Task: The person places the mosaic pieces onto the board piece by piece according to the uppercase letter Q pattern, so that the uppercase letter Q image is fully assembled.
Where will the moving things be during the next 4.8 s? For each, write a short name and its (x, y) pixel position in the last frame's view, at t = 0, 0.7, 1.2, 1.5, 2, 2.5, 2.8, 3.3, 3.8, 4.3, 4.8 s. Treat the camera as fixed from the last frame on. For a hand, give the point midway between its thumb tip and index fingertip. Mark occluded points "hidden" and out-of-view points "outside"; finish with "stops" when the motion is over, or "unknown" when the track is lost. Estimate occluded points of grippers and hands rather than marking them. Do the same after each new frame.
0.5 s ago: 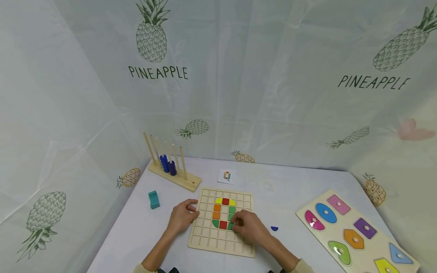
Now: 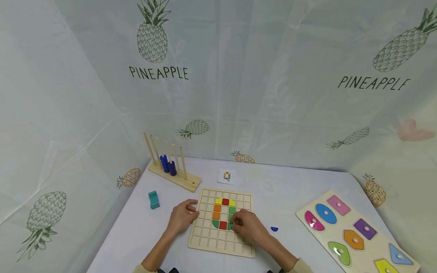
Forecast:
small blue semicircular mosaic piece: (274, 228) (274, 228) (274, 229) (274, 229) (272, 228) (259, 226) (248, 228) (233, 233) (231, 234) stops
right hand: (232, 230) (252, 224) (272, 229) (275, 233) (274, 233) (261, 230) (249, 232) (235, 237) (231, 237) (232, 242) (230, 242)

